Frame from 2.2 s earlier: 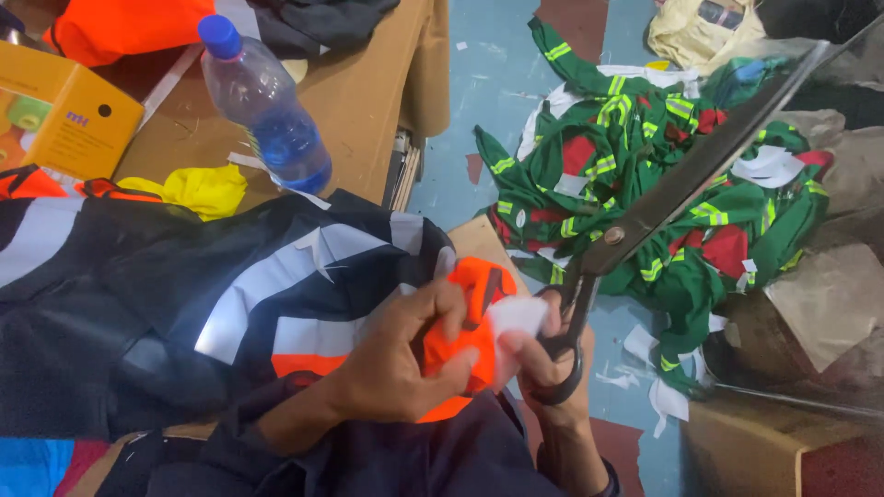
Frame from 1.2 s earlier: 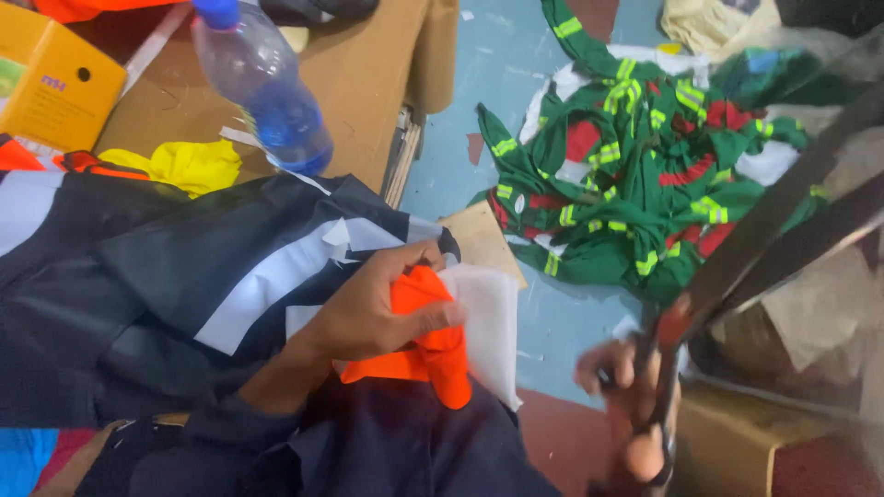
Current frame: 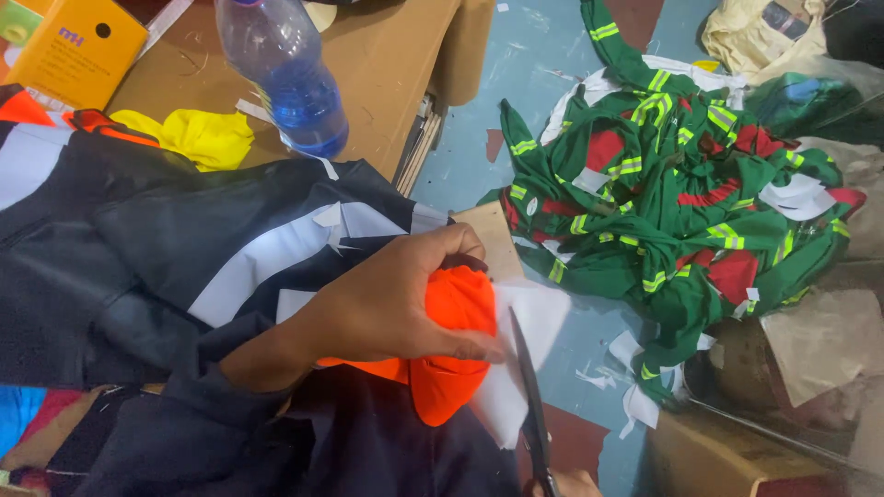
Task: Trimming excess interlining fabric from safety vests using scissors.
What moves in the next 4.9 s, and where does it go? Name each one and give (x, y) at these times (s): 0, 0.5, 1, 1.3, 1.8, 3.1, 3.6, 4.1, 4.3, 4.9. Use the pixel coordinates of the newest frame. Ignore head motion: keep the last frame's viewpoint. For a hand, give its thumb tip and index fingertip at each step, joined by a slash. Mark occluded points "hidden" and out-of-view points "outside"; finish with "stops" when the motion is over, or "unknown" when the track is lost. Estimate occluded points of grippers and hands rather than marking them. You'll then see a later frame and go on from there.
large metal scissors: (535, 414) (528, 402) (546, 373) (609, 302) (638, 259) hidden hidden (580, 310) (606, 270) (534, 321)
orange and black safety vest: (442, 331) (453, 335) (462, 328) (425, 316) (411, 315) (352, 304) (329, 294) (436, 278) (460, 310) (434, 379)
white interlining sheet: (522, 345) (525, 356) (530, 357) (521, 321) (524, 334) (460, 286) (422, 330) (487, 159) (576, 206) (488, 305)
left hand: (494, 358)/(479, 279) (507, 363)/(494, 272) (512, 349)/(495, 276) (476, 298)/(463, 268) (436, 316)/(437, 263) (389, 226)/(422, 209) (383, 267)/(428, 252) (470, 274)/(474, 245) (487, 302)/(524, 284) (450, 379)/(543, 317)
right hand: (539, 487)/(547, 491) (533, 482)/(535, 489) (524, 470)/(530, 486) (491, 390)/(512, 350) (540, 341)/(543, 316) unknown

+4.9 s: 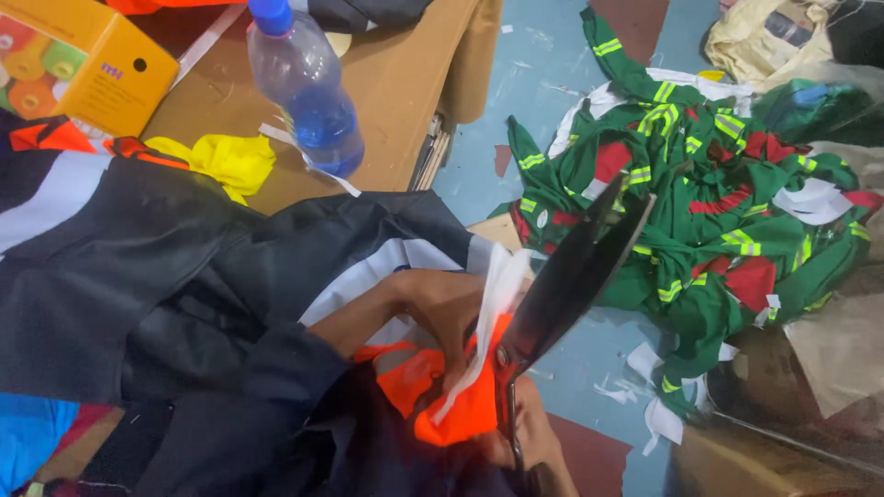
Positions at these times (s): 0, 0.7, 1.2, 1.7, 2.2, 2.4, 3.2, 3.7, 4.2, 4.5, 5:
large metal scissors: (539, 324) (672, 347) (578, 430) (575, 407) (575, 416) (572, 411) (577, 421) (585, 432) (591, 430) (590, 426) (582, 427)
orange and black safety vest: (442, 387) (443, 358) (441, 348) (456, 346) (457, 359) (453, 353) (457, 359) (468, 359) (483, 365) (479, 362) (473, 354)
white interlining sheet: (490, 311) (448, 377) (366, 433) (347, 429) (319, 433) (310, 430) (311, 430) (324, 440) (349, 440) (348, 446) (362, 445)
left hand: (457, 385)/(545, 319) (460, 361)/(487, 333) (412, 358)/(433, 363) (421, 387)/(438, 392) (415, 407)/(427, 416) (409, 407)/(422, 416) (417, 411)/(435, 422) (438, 417)/(459, 434) (451, 412)/(472, 431) (452, 401)/(473, 421) (456, 395)/(487, 413)
right hand: (472, 417)/(467, 393) (554, 443)/(574, 356) (572, 431)/(621, 387) (584, 377)/(629, 356) (616, 361)/(632, 352) (604, 371)/(630, 349) (603, 368)/(631, 358) (615, 384)/(628, 350) (603, 376)/(620, 347) (608, 368)/(616, 349) (594, 380)/(607, 353)

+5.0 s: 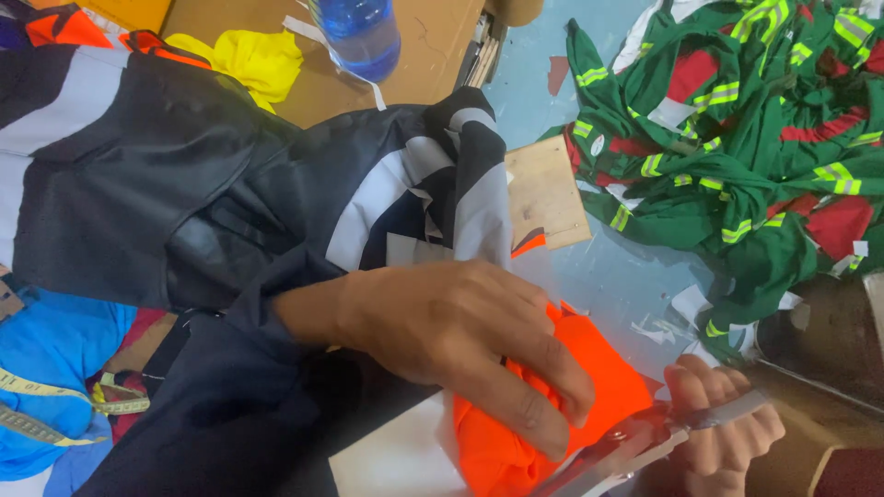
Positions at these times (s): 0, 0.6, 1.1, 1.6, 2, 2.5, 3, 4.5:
large metal scissors: (638, 445) (617, 449) (633, 462) (638, 474) (633, 463) (507, 406) (684, 416) hidden
orange and black safety vest: (539, 373) (544, 361) (557, 342) (554, 338) (550, 331) (520, 328) (535, 331) hidden
white interlining sheet: (407, 458) (428, 470) (453, 478) (464, 474) (479, 486) (543, 411) (576, 414) hidden
left hand: (515, 418)/(550, 445) (522, 400)/(559, 417) (534, 406)/(565, 417) (543, 394)/(572, 403) (545, 398)/(581, 399) (543, 332)/(579, 324) (553, 358)/(619, 329) unknown
right hand: (659, 398)/(678, 368) (625, 386)/(664, 364) (638, 393)/(663, 362) (629, 388)/(666, 371) (611, 385)/(645, 373) (602, 384)/(614, 370) (575, 441)/(604, 386) unknown

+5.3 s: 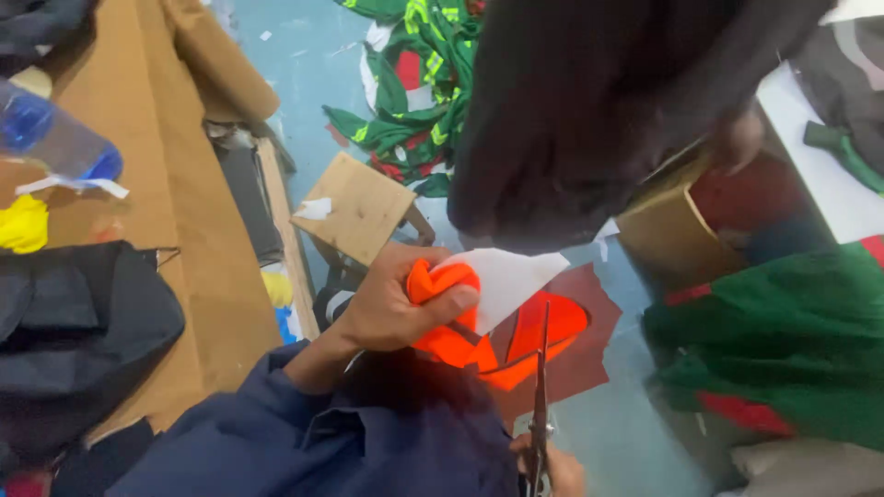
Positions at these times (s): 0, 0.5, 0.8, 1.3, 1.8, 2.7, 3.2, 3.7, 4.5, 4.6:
large metal scissors: (540, 407) (481, 310) (493, 301) (565, 257) (656, 238) (832, 165) outside outside outside outside
orange and black safety vest: (477, 324) (428, 224) (438, 136) (588, 105) (736, 69) outside outside outside outside outside
white interlining sheet: (508, 279) (476, 170) (492, 119) (641, 73) (796, 41) outside outside outside outside outside
left hand: (463, 289)/(457, 295) (441, 185)/(415, 200) (458, 149)/(437, 133) (590, 115)/(580, 84) (748, 75)/(725, 44) outside outside outside outside outside
right hand: (537, 455)/(523, 443) (461, 389)/(459, 363) (472, 338)/(456, 364) (554, 308)/(538, 300) (646, 272)/(619, 292) (851, 190)/(786, 202) outside/(849, 213) outside/(882, 217) outside outside

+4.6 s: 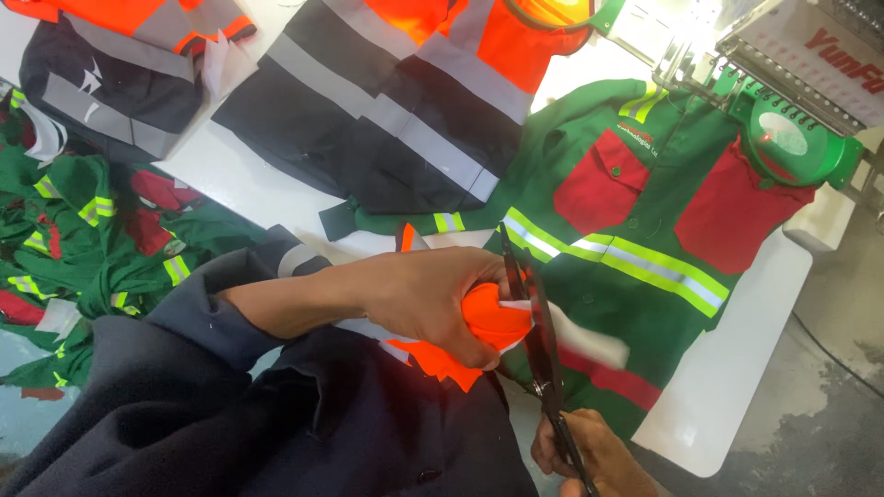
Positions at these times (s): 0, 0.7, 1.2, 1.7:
large metal scissors: (543, 359) (540, 371) (520, 351) (401, 308)
orange and black safety vest: (467, 331) (463, 339) (451, 327) (396, 325)
left hand: (489, 367)/(497, 336) (473, 373)/(505, 327) (468, 381)/(512, 331) (359, 268)/(372, 272)
right hand: (566, 455)/(550, 453) (589, 482)/(565, 425) (525, 466)/(522, 419) (460, 366)/(464, 327)

